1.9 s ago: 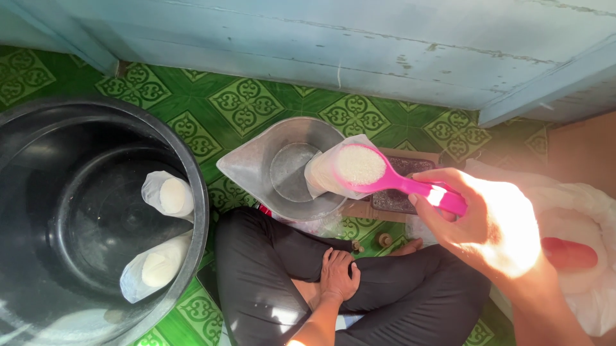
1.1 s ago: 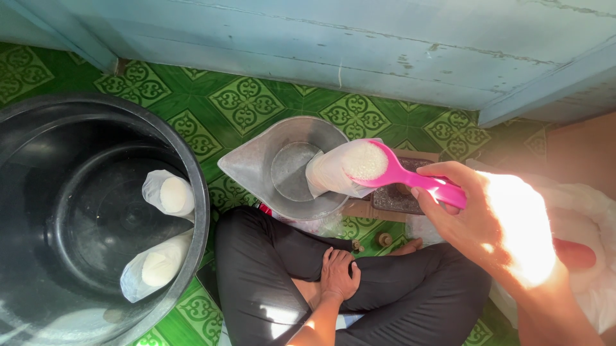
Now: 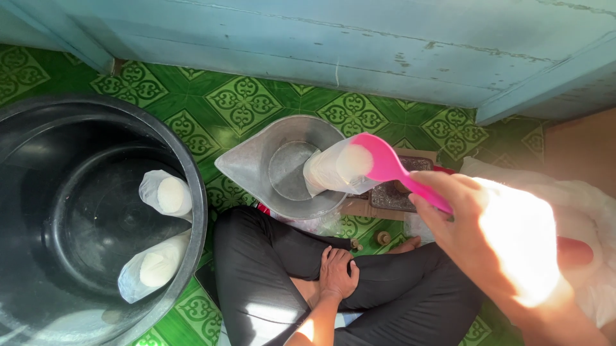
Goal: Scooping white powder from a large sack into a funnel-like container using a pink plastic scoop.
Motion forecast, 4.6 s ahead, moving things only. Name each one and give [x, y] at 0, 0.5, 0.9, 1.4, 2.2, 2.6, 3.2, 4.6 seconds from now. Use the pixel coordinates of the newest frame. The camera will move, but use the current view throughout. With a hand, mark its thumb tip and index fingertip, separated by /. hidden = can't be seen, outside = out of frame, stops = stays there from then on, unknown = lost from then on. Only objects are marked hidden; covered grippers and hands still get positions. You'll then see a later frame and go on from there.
pink plastic scoop: [398, 173] [371, 178] [371, 177] [370, 173] [488, 211] [572, 272] [513, 268] [541, 278]
clear plastic bag of white powder: [333, 168] [333, 168] [333, 168] [333, 168] [333, 168] [333, 168] [333, 168] [346, 160]
left hand: [353, 263]/[351, 259] [353, 263]/[351, 260] [353, 263]/[351, 259] [354, 262]/[352, 259] [356, 267]/[355, 262] [354, 274]/[358, 265] [359, 275]/[362, 268] [340, 175]/[320, 147]
right hand: [416, 201]/[414, 176] [387, 196]/[382, 175] [384, 192]/[388, 177] [388, 191]/[384, 172] [529, 254]/[541, 227] [592, 308]/[611, 296] [536, 274]/[534, 278] [379, 185]/[379, 153]

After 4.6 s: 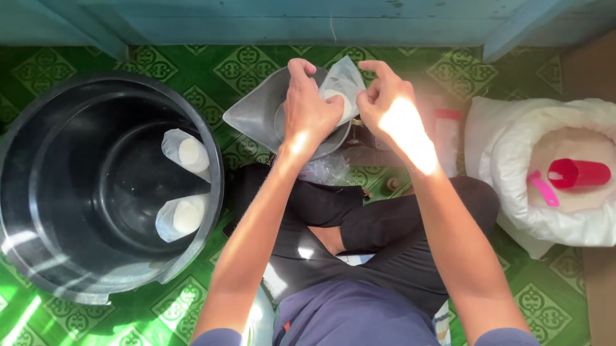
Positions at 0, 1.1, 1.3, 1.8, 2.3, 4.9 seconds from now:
clear plastic bag of white powder: [341, 92] [327, 95] [351, 87] [343, 85] [347, 86] [299, 101]
left hand: [331, 96]/[310, 72] [300, 88]/[288, 52] [324, 86]/[314, 50] [329, 86]/[318, 50] [331, 85]/[319, 51] unknown
right hand: [366, 96]/[362, 67] [356, 83]/[348, 55] [376, 86]/[370, 62] [343, 87]/[337, 32] [360, 65]/[352, 42] [547, 191]/[541, 201]

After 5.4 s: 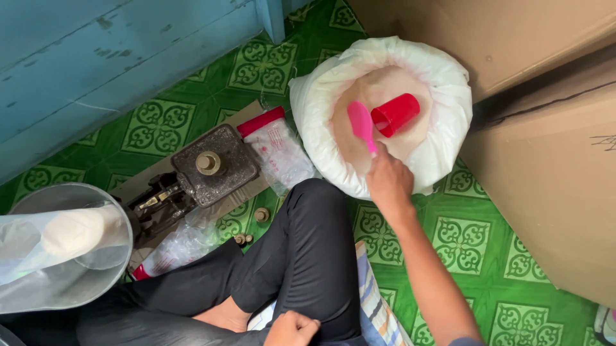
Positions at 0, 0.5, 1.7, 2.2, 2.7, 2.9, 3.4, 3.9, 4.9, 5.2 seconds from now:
pink plastic scoop: [367, 134] [354, 142] [373, 152] [372, 152] [372, 150] [373, 151] [371, 153] [369, 155] [57, 230] [7, 250]
left hand: [314, 325]/[299, 341] [305, 322]/[296, 336] [307, 320]/[298, 336] [307, 320]/[298, 334] [307, 320]/[298, 336] [306, 321]/[297, 336] [307, 322]/[298, 337] [184, 284]/[180, 291] [163, 278]/[161, 281] [162, 278]/[159, 284]
right hand: [378, 163]/[376, 144] [373, 159]/[364, 148] [380, 177]/[384, 161] [377, 179]/[381, 159] [383, 172]/[381, 160] [385, 173]/[382, 161] [378, 177]/[381, 162] [384, 181]/[387, 166] [27, 269]/[1, 246] outside

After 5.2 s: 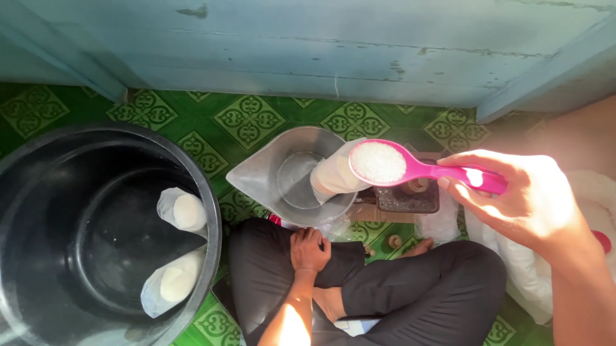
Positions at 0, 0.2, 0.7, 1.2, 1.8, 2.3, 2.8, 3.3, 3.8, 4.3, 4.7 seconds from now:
pink plastic scoop: [420, 170] [409, 172] [399, 172] [399, 171] [405, 170] [414, 167] [413, 167] [388, 165] [383, 165] [387, 169] [401, 172]
right hand: [455, 192]/[448, 167] [438, 187]/[434, 167] [430, 185]/[428, 162] [431, 184]/[428, 163] [431, 184]/[432, 163] [438, 182]/[439, 162] [439, 183]/[436, 162] [410, 170]/[407, 154] [404, 173]/[403, 157] [413, 173]/[403, 164] [430, 185]/[424, 165]

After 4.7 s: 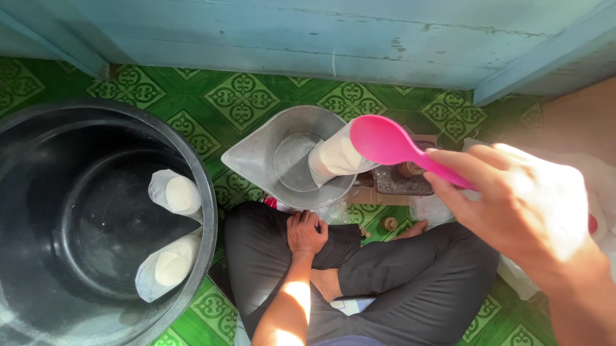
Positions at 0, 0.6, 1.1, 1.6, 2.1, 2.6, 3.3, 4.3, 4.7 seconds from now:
pink plastic scoop: [412, 154] [486, 198] [553, 250] [588, 281] [572, 271] [560, 250] [570, 263] [564, 260] [563, 258]
left hand: [319, 219]/[315, 225] [320, 220]/[316, 226] [323, 226]/[319, 231] [324, 228]/[318, 232] [325, 228]/[319, 234] stops
right hand: [442, 167]/[437, 146] [507, 229]/[521, 207] [559, 280]/[569, 271] [585, 309]/[593, 289] [566, 299]/[572, 289] [561, 270]/[561, 260] [565, 287]/[576, 277] [556, 283]/[565, 274] [555, 281]/[565, 273]

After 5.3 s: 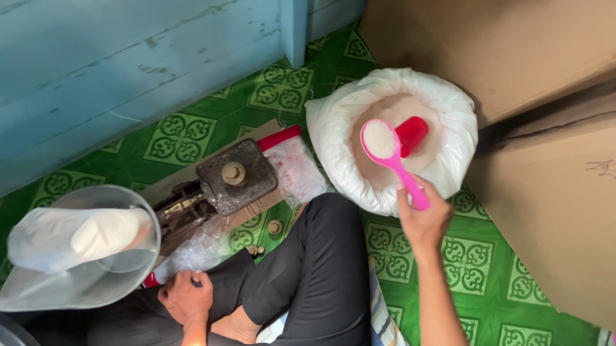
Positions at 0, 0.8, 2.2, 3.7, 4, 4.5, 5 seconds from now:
pink plastic scoop: [394, 162] [198, 210] [8, 289] outside outside outside outside
left hand: [194, 273]/[193, 283] [187, 285]/[185, 288] [182, 288]/[179, 293] stops
right hand: [402, 189]/[412, 175] [236, 226]/[223, 201] [34, 295]/[15, 273] [1, 306]/outside [6, 309]/outside [7, 318]/outside [15, 309]/outside

